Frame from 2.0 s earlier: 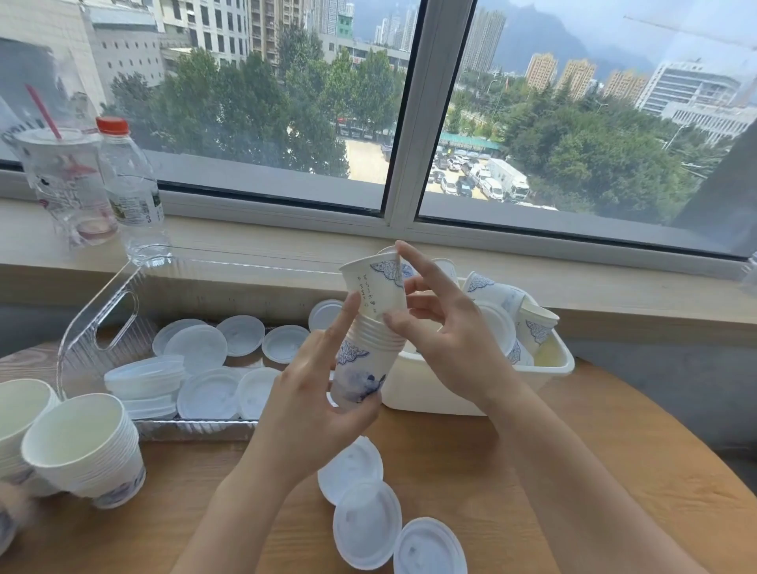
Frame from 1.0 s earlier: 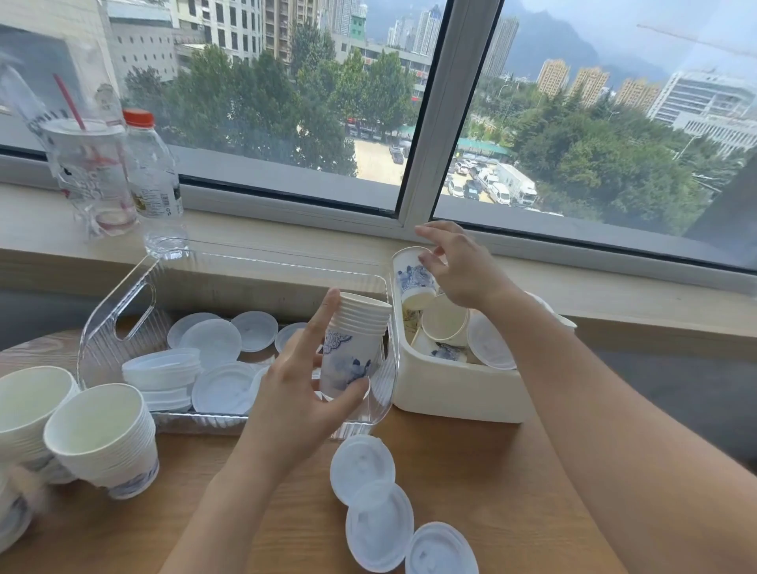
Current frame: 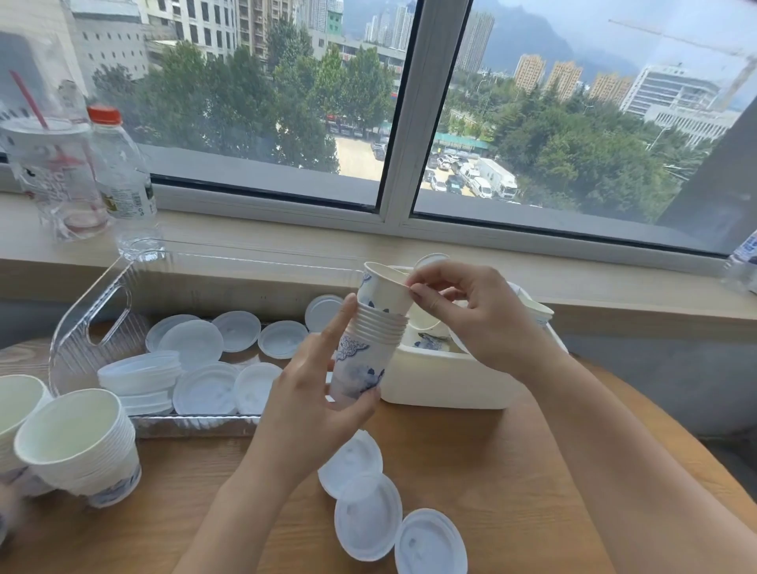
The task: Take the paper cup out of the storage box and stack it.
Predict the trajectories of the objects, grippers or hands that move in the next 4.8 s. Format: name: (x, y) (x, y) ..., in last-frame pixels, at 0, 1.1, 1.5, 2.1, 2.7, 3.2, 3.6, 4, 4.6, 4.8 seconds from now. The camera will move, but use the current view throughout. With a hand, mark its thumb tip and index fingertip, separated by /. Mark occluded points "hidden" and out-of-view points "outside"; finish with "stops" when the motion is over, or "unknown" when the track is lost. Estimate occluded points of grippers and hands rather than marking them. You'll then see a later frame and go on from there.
stack of paper cups: (365, 353) (375, 358) (372, 355) (376, 356) (328, 439) (207, 514) (139, 517) (98, 489) (88, 485) (83, 485)
blue-patterned paper cup: (425, 317) (432, 307) (430, 283) (401, 292) hidden hidden hidden hidden hidden hidden
left hand: (378, 393)/(347, 302) (385, 403)/(362, 311) (381, 398)/(355, 307) (382, 401)/(357, 309) (346, 522)/(294, 397) outside/(127, 529) outside/(5, 571) outside outside outside
right hand: (412, 287)/(404, 292) (425, 334)/(420, 274) (423, 291)/(437, 243) (418, 290)/(418, 254) (355, 420)/(347, 361) outside/(204, 481) outside/(136, 496) outside/(92, 508) outside/(124, 448) outside/(123, 450)

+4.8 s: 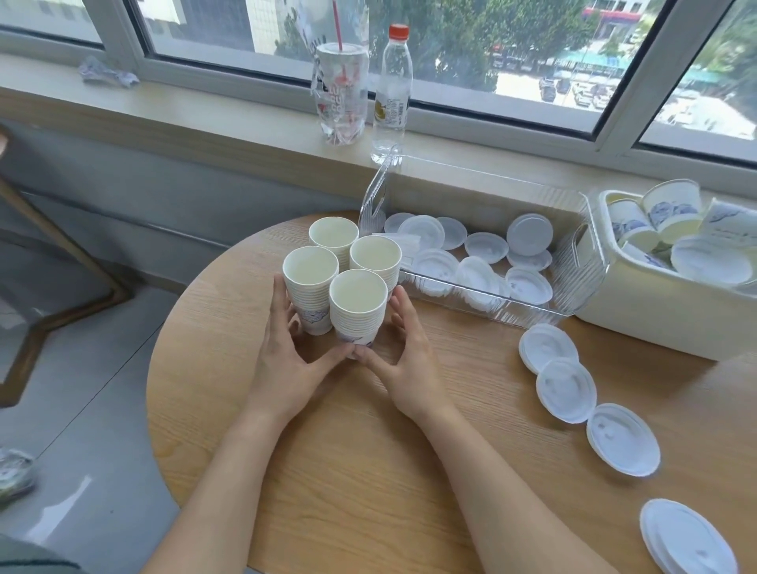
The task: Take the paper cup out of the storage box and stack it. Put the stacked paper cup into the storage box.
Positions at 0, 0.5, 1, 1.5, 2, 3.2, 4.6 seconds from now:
stack of paper cups: (357, 309) (330, 296) stops
left hand: (354, 349)/(278, 273) (355, 387)/(314, 324) (534, 436)/(535, 361) (686, 319)/(713, 245) (702, 251)/(713, 205) outside outside
right hand: (348, 351)/(397, 287) (430, 371)/(446, 323) (559, 421)/(560, 372) outside outside outside outside

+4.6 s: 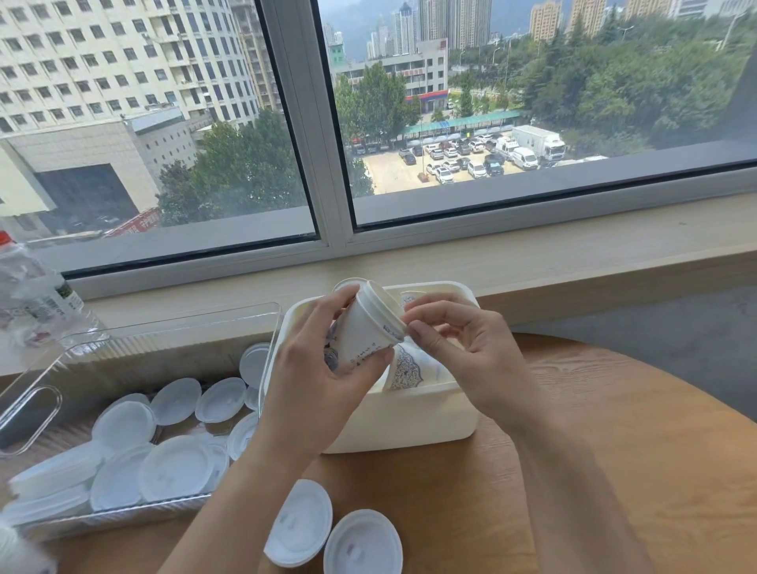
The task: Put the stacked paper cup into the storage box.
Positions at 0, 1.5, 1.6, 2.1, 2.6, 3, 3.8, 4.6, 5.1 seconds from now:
stack of paper cups: (361, 328) (338, 343) (339, 343) (349, 343) (374, 331) (349, 324) (335, 330) (326, 331) (301, 327)
blue-patterned paper cup: (410, 369) (423, 322) (421, 303) (402, 300) hidden hidden hidden hidden hidden
blue-patterned paper cup: hidden hidden hidden hidden (442, 307) (441, 314) (422, 281) (353, 294) hidden
left hand: (388, 353)/(361, 288) (354, 363)/(336, 301) (356, 363)/(333, 297) (368, 365)/(350, 301) (387, 362)/(373, 284) (353, 343)/(346, 281) (342, 352)/(329, 290) (340, 352)/(319, 285) (311, 343)/(301, 288)
right hand: (410, 323)/(401, 320) (457, 312)/(455, 314) (464, 300)/(459, 299) (443, 298)/(441, 302) (417, 318)/(425, 309) (433, 295)/(439, 261) (441, 270)/(437, 254) (385, 285)/(370, 278) (371, 285)/(366, 269)

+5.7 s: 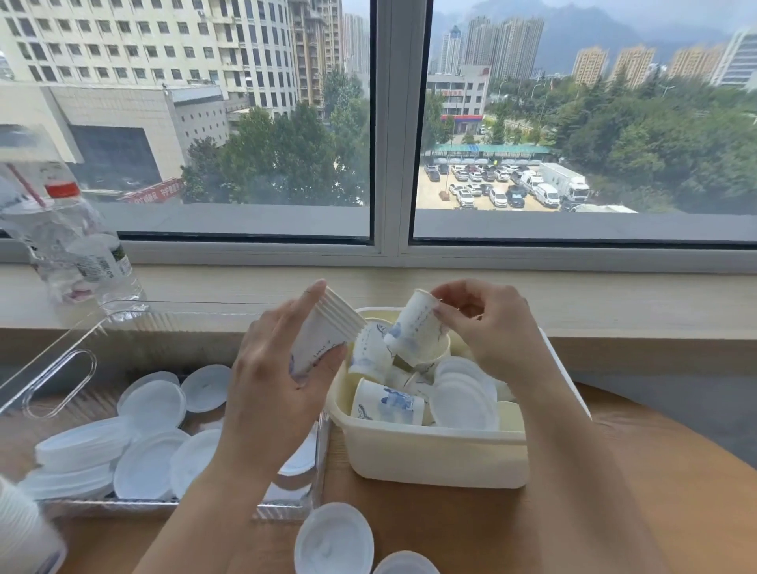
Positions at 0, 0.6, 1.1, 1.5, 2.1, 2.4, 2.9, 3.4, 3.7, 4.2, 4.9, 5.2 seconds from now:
stack of paper cups: (323, 331) (313, 335) (312, 334) (305, 333) (317, 335) (320, 337) (307, 327) (312, 326) (317, 327) (328, 337) (323, 334) (323, 330)
blue-patterned paper cup: (418, 324) (350, 298) hidden hidden hidden hidden hidden hidden hidden hidden hidden hidden
blue-patterned paper cup: (371, 353) (371, 353) (371, 353) (370, 350) (375, 300) (354, 310) hidden hidden hidden hidden hidden hidden
blue-patterned paper cup: (388, 405) (388, 405) (388, 405) (388, 405) (388, 405) (388, 405) (388, 405) (386, 398) (407, 319) (375, 290) (366, 297) hidden
left hand: (340, 348)/(314, 287) (327, 358)/(313, 302) (318, 356)/(323, 305) (311, 358)/(312, 304) (325, 365)/(308, 298) (329, 364)/(319, 297) (310, 356)/(312, 301) (313, 354)/(311, 297) (319, 355)/(321, 295) (333, 365)/(336, 301) (331, 359)/(332, 296) (330, 360)/(340, 305)
right hand: (437, 305)/(432, 297) (396, 305)/(388, 298) (362, 333)/(353, 324) (384, 345)/(373, 304) (406, 298)/(399, 285) (374, 319)/(361, 304) (372, 373)/(363, 340) (366, 396)/(357, 358) (412, 298)/(410, 264) (390, 299)/(387, 293) (383, 311)/(381, 281) (365, 334)/(359, 305)

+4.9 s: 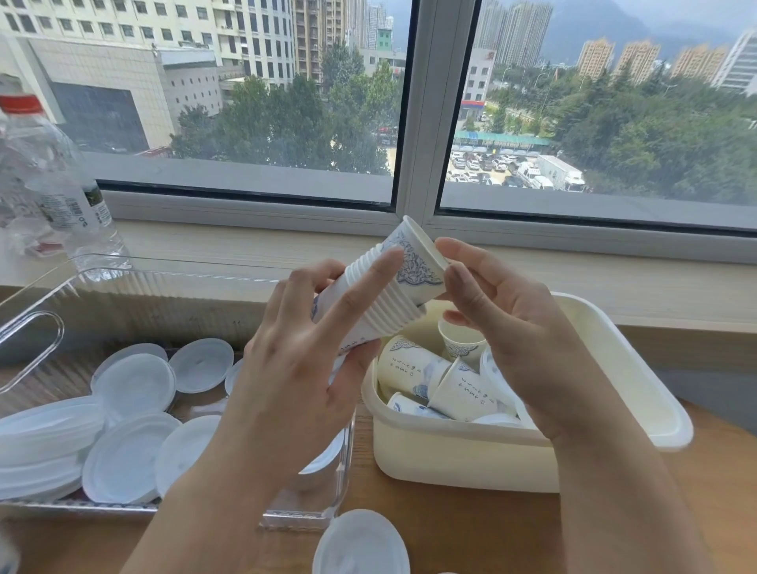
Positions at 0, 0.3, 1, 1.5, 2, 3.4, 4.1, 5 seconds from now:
stack of paper cups: (365, 302) (366, 297) (374, 291) (385, 307) (382, 305) (367, 291) (315, 453) outside
blue-patterned paper cup: (461, 337) (466, 336) (471, 334) (485, 285) (436, 260) hidden hidden hidden
blue-patterned paper cup: (466, 393) (466, 393) (466, 393) (466, 393) (466, 393) (454, 324) hidden hidden
left hand: (371, 336)/(383, 252) (370, 336)/(391, 265) (361, 329)/(379, 256) (379, 346)/(386, 258) (381, 346)/(380, 250) (357, 338)/(367, 252) (322, 528)/(260, 389) unknown
right hand: (452, 275)/(436, 241) (427, 304)/(408, 269) (514, 332)/(475, 331) (521, 289)/(512, 283) (495, 272)/(476, 262) (485, 309)/(479, 314) (502, 346)/(489, 337) unknown

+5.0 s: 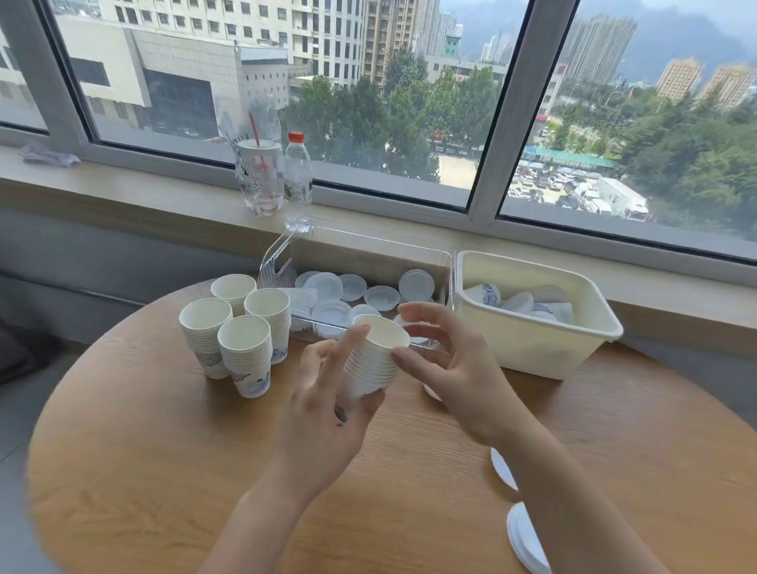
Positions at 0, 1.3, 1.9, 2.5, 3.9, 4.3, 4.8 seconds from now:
stack of paper cups: (370, 361) (314, 329) stops
cream plastic storage box: (530, 316) (530, 316) (530, 316) (530, 312) (541, 398) (535, 394) (535, 394)
left hand: (379, 391)/(359, 327) (333, 396)/(298, 331) (370, 374)/(348, 321) (486, 332)/(493, 305) (512, 411)/(498, 396) (497, 377)/(504, 344) (495, 379)/(503, 343)
right hand: (393, 351)/(398, 314) (312, 349)/(329, 314) (386, 334)/(392, 299) (547, 342)/(544, 320) (597, 400)/(587, 376) (578, 389)/(555, 364) (571, 392)/(551, 362)

